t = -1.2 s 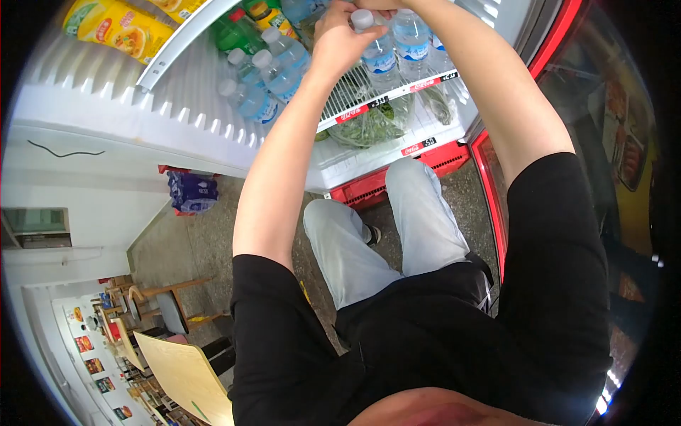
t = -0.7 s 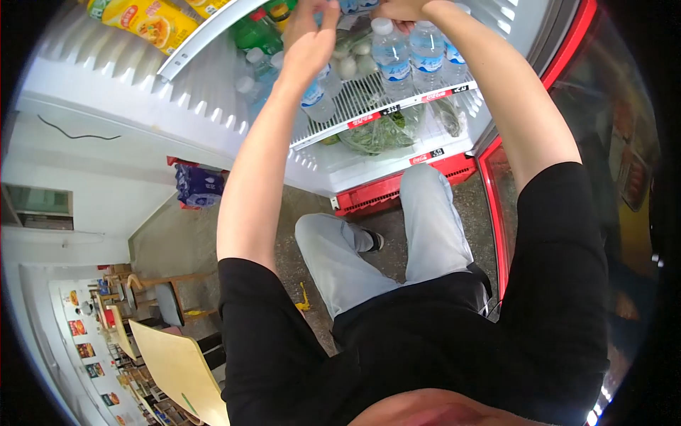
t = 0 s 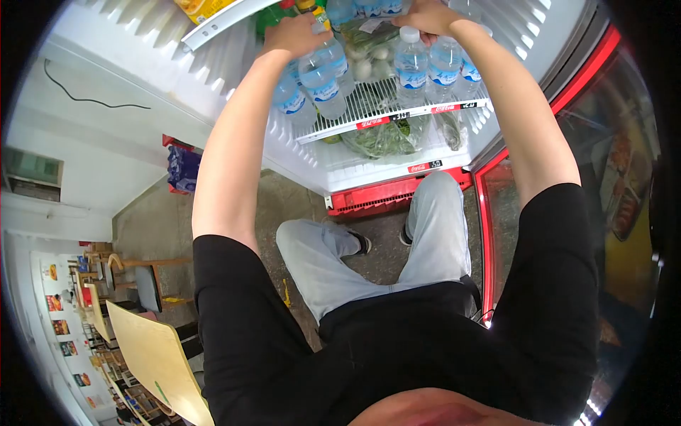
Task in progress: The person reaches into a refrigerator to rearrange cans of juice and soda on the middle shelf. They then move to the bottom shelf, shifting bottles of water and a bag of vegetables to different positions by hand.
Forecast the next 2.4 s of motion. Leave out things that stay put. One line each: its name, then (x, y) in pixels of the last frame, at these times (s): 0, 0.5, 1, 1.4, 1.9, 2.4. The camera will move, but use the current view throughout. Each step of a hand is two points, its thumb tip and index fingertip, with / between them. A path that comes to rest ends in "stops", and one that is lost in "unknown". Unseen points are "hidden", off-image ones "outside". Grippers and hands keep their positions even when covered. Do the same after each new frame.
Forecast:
clear water bottle with blue label and white cap: (334, 61) (353, 68) (356, 75) (358, 76) (375, 75) (377, 74)
left hand: (332, 35)/(309, 24) (346, 47)/(344, 34) (356, 53)/(346, 42) (363, 54)/(354, 39) (379, 53)/(372, 36) (372, 45)/(362, 28)

